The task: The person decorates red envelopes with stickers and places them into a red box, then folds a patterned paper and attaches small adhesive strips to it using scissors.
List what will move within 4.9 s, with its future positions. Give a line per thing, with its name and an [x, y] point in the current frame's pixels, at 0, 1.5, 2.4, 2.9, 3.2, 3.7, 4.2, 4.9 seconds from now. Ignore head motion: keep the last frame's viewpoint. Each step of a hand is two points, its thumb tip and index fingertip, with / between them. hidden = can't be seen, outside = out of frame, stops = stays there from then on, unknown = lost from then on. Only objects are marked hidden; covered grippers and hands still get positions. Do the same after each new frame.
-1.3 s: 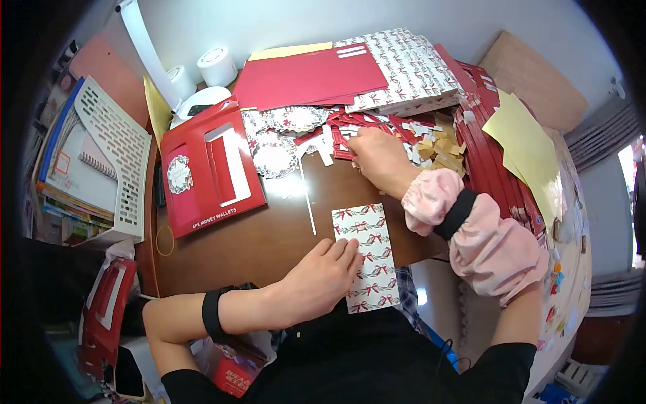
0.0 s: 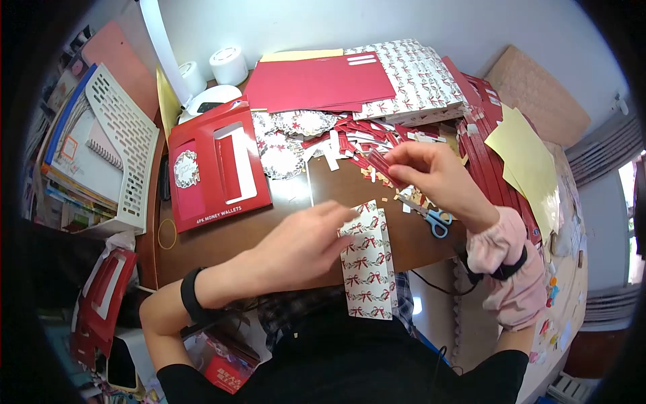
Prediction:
small red greeting label: [381, 165] [390, 236] [408, 231] [395, 238] [376, 240] [373, 239] stops
left hand: [348, 242]/[348, 219] [381, 259]/[377, 257] [355, 296]/[362, 255] [354, 308]/[365, 265] [351, 307]/[367, 267] [352, 298]/[364, 269] stops
right hand: [389, 172]/[379, 168] [393, 241]/[388, 201] [406, 242]/[403, 229] [401, 250]/[399, 234] [390, 257]/[386, 242] [391, 262]/[383, 244] stops

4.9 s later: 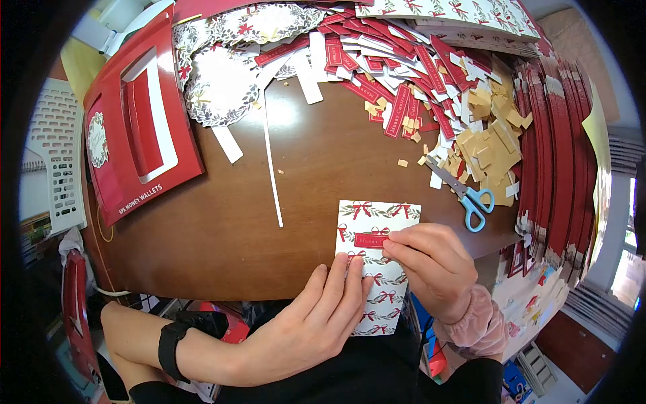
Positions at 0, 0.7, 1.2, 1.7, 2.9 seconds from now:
white card with red bow pattern: [374, 269] [374, 270] [375, 270] [372, 275] [240, 295]
small red greeting label: [376, 240] [377, 240] [377, 241] [384, 254] [208, 252]
left hand: [335, 316]/[355, 281] [336, 314]/[357, 279] [333, 316]/[355, 279] [335, 326]/[360, 282] [146, 189]/[147, 179]
right hand: [399, 266]/[389, 242] [395, 270]/[388, 241] [392, 262]/[377, 242] [406, 264]/[401, 249] [276, 322]/[275, 272]

